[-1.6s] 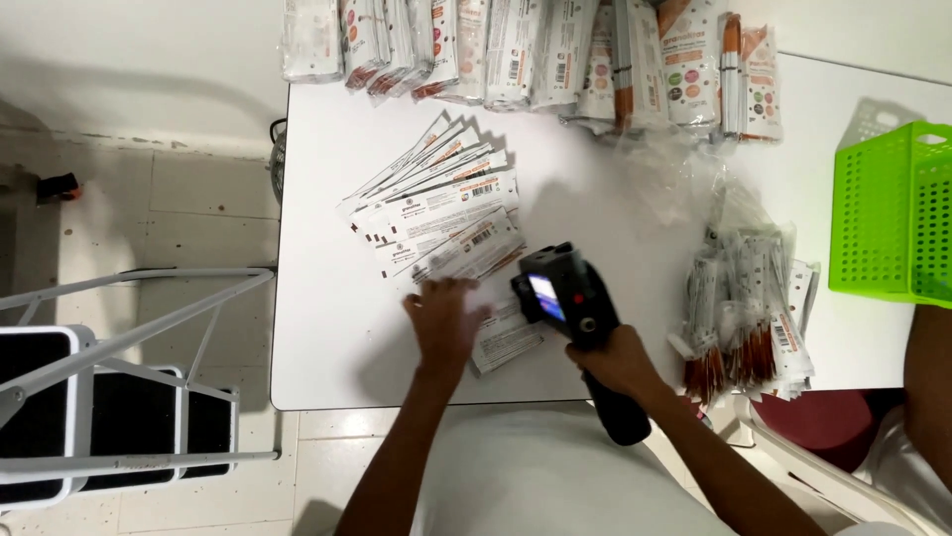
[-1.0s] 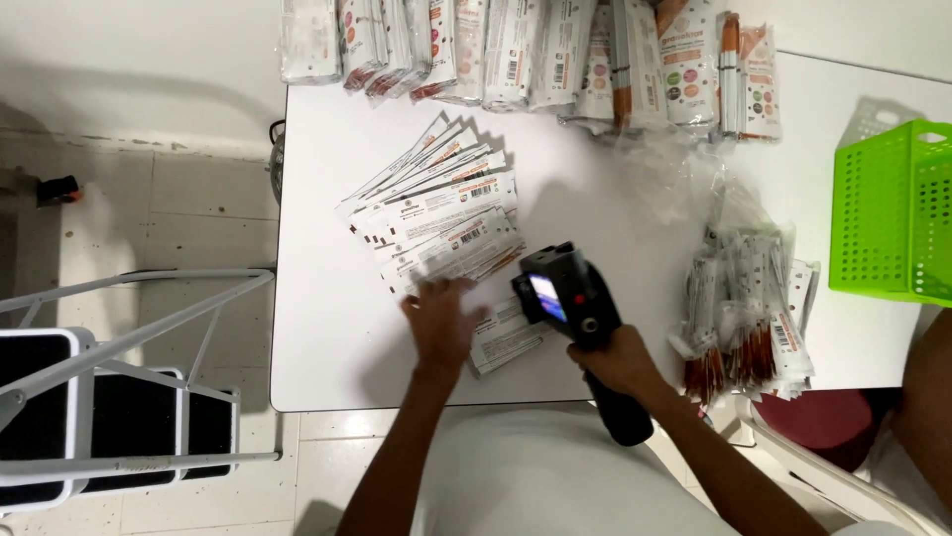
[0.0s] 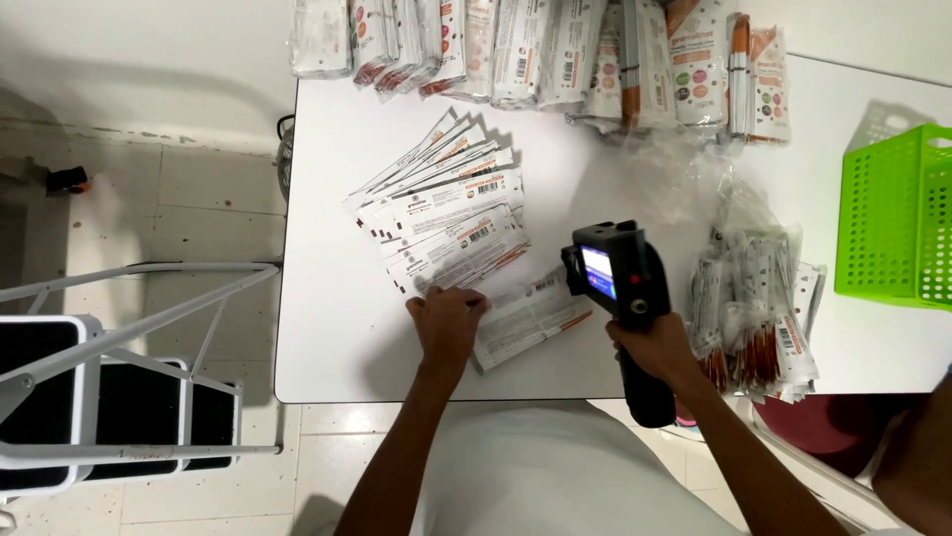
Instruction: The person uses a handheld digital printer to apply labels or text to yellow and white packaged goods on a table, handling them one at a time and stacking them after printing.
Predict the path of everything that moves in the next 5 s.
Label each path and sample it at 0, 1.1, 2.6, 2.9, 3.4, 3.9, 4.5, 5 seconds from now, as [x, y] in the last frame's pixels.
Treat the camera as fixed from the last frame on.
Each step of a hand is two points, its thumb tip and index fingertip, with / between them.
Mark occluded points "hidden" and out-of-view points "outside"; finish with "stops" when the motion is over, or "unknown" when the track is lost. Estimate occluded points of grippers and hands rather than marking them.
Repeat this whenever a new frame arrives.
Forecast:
black handheld printer: [628, 298] [567, 318] [644, 297] [651, 300] [648, 305] [636, 305] [579, 319] [624, 300]
white printed pouch: [525, 308] [463, 259] hidden hidden hidden hidden hidden hidden
white printed pouch: hidden hidden [529, 318] [529, 318] [529, 318] [529, 318] [529, 318] [484, 271]
left hand: [485, 306]/[483, 306] [497, 320]/[487, 311] [491, 314]/[489, 315] [501, 322]/[497, 311] [488, 320]/[489, 309] [490, 325]/[487, 311] [501, 326]/[493, 318] [459, 298]/[445, 275]
right hand: [605, 330]/[616, 338] [562, 350]/[573, 357] [617, 324]/[629, 330] [621, 327]/[633, 336] [618, 329]/[630, 341] [609, 331]/[621, 341] [571, 358]/[584, 366] [607, 335]/[620, 346]

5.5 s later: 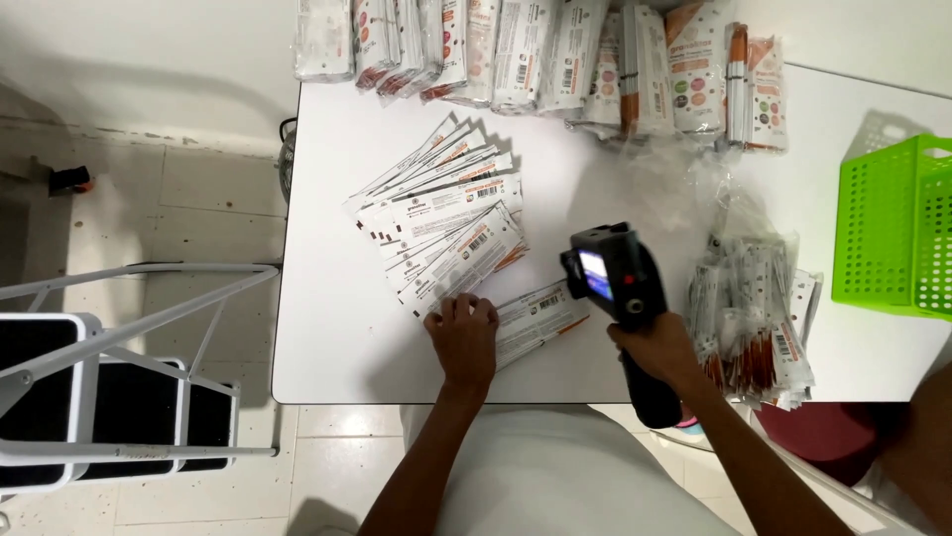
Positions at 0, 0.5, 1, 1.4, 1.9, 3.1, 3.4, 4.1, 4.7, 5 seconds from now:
black handheld printer: [625, 298] [642, 305] [596, 319] [563, 323] [630, 301] [618, 298] [643, 299] [567, 321] [570, 320] [630, 299]
white printed pouch: [528, 317] [531, 318] [463, 266] hidden hidden hidden hidden hidden hidden hidden
white printed pouch: hidden hidden hidden [509, 328] [483, 279] [472, 282] [472, 282] hidden hidden hidden
white printed pouch: hidden hidden hidden hidden [527, 322] [527, 322] [529, 317] [459, 268] hidden hidden
white printed pouch: hidden hidden hidden hidden hidden hidden hidden hidden [513, 330] [521, 302]
left hand: [491, 320]/[486, 311] [492, 324]/[491, 316] [495, 320]/[488, 315] [499, 331]/[487, 321] [451, 302]/[439, 288] [494, 324]/[491, 316] [491, 325]/[492, 320] [502, 328]/[494, 318] [503, 327]/[494, 315] [488, 310]/[488, 311]
right hand: [612, 329]/[622, 337] [617, 331]/[627, 344] [585, 354]/[600, 361] [558, 358]/[575, 362] [604, 333]/[619, 344] [607, 332]/[619, 345] [624, 330]/[637, 346] [565, 357]/[579, 363] [567, 355]/[578, 359] [611, 331]/[623, 338]

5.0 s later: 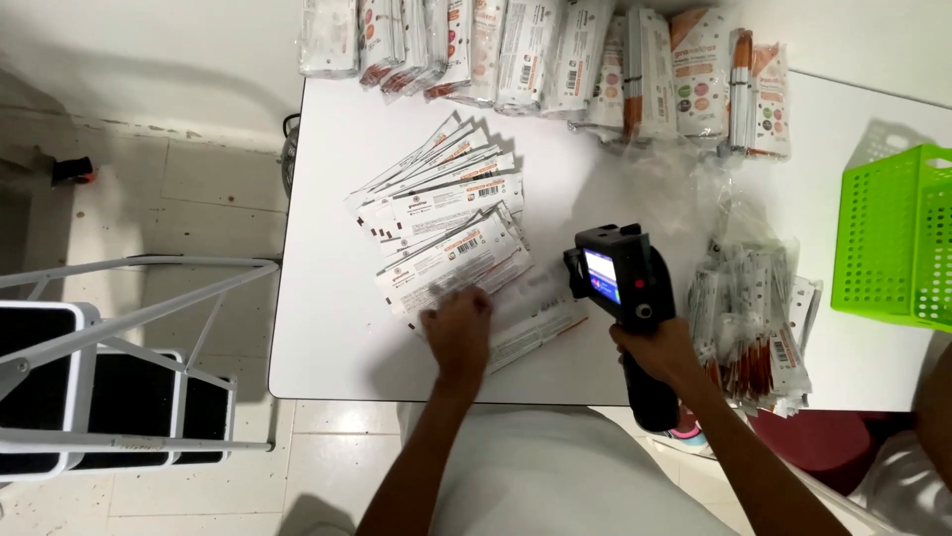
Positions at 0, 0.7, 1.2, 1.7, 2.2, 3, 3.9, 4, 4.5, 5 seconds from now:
black handheld printer: [629, 301] [632, 303] [594, 306] [571, 319] [576, 322] [653, 300] [582, 321] [567, 325] [598, 313] [611, 303]
white printed pouch: hidden [520, 323] [520, 323] [520, 323] [467, 273] hidden hidden hidden hidden hidden
white printed pouch: hidden hidden hidden hidden hidden [522, 303] [465, 270] [465, 270] hidden hidden
white printed pouch: hidden hidden hidden hidden hidden hidden [514, 326] [514, 326] [477, 277] [472, 270]
left hand: [487, 309]/[487, 311] [462, 292]/[452, 282] [496, 329]/[490, 319] [497, 329]/[492, 321] [507, 328]/[494, 317] [486, 306]/[485, 310] [506, 329]/[496, 316] [504, 330]/[493, 320] [496, 312]/[481, 291] [501, 330]/[493, 322]
right hand: [610, 333]/[621, 340] [614, 333]/[623, 342] [589, 337]/[606, 346] [568, 356]/[582, 361] [573, 360]/[584, 365] [623, 330]/[634, 342] [577, 357]/[588, 362] [565, 362]/[577, 362] [587, 350]/[599, 358] [602, 334]/[616, 343]

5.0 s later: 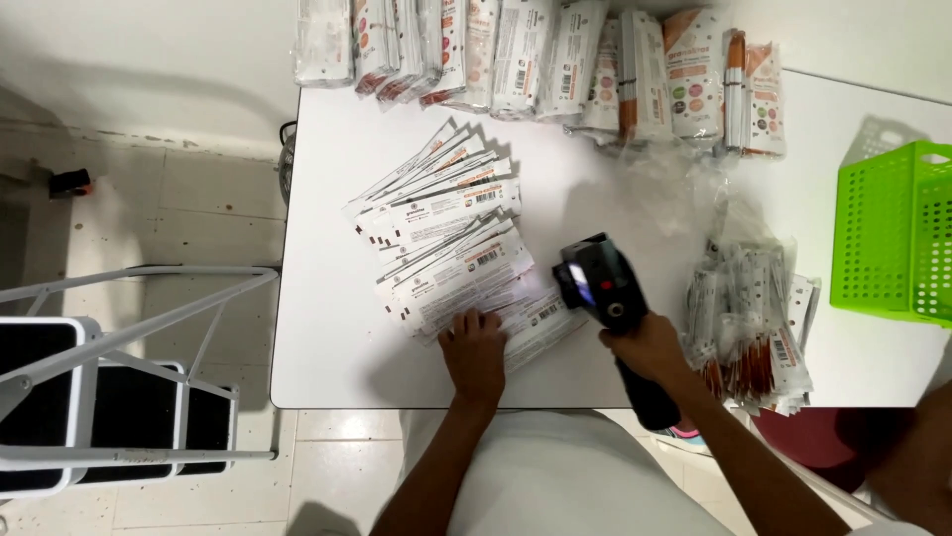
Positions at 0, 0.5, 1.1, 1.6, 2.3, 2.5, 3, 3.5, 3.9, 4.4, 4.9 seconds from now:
black handheld printer: [610, 307] [595, 319] [635, 297] [638, 268] stops
plastic-wrapped bundle of white pouches: [521, 60] [521, 60] [521, 60] [521, 60] [521, 60] [526, 61] [576, 84] [569, 95] [577, 102] [649, 55] [663, 73]
fanned pile of white pouches: [442, 226] [442, 226] [442, 226] [442, 226] [442, 226] [442, 226] [442, 226] [442, 226] [442, 226] [448, 223] [429, 174]
white printed pouch: hidden [518, 328] [517, 307] [481, 271] hidden hidden hidden hidden hidden hidden hidden
left hand: [501, 335]/[493, 327] [504, 322]/[494, 312] [488, 315]/[483, 315] [492, 294]/[489, 283] [540, 194]/[539, 188] [541, 167]/[540, 161] [593, 54]/[575, 75] [614, 63]/[569, 74] [631, 78]/[578, 75] [537, 255]/[498, 194] [487, 221]/[447, 149]
right hand: [601, 338]/[616, 346] [586, 353]/[597, 353] [613, 327]/[623, 338] [602, 278]/[622, 281] [554, 89]/[574, 100] [532, 82]/[542, 94] [637, 65]/[626, 69] [633, 72]/[621, 74] [645, 72]/[628, 77] [682, 56]/[703, 56] [694, 285]/[693, 277]

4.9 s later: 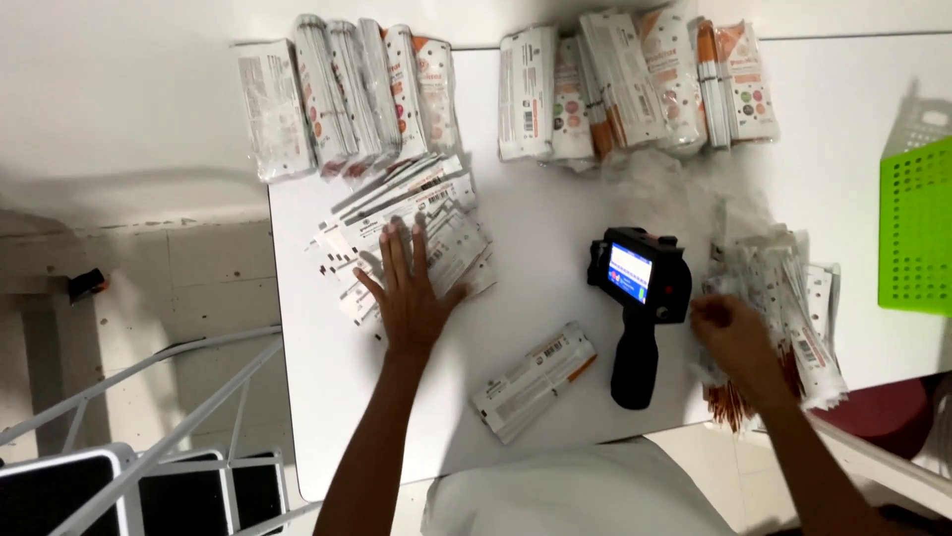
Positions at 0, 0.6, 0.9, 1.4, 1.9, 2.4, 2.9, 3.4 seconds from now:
black handheld printer: [641, 298] [642, 314] [605, 359] [571, 364] [645, 351] [643, 362] [567, 367] [614, 357]
white printed pouch: [531, 377] [525, 367] [512, 369] [512, 369] [512, 369] [515, 363] [448, 319] [448, 319]
white printed pouch: hidden hidden hidden hidden hidden hidden [501, 374] [477, 324]
left hand: [471, 284]/[414, 228] [500, 386]/[487, 354] [492, 377]/[483, 356] [490, 377]/[483, 357] outside [477, 353]/[474, 357] [486, 353]/[477, 353] [436, 326]/[434, 315]
right hand: [693, 320]/[692, 307] [611, 340]/[623, 346] [589, 398]/[605, 407] [559, 391]/[577, 406] [599, 373]/[622, 388] [605, 385]/[622, 410] [555, 400]/[571, 414] [589, 390]/[605, 408]

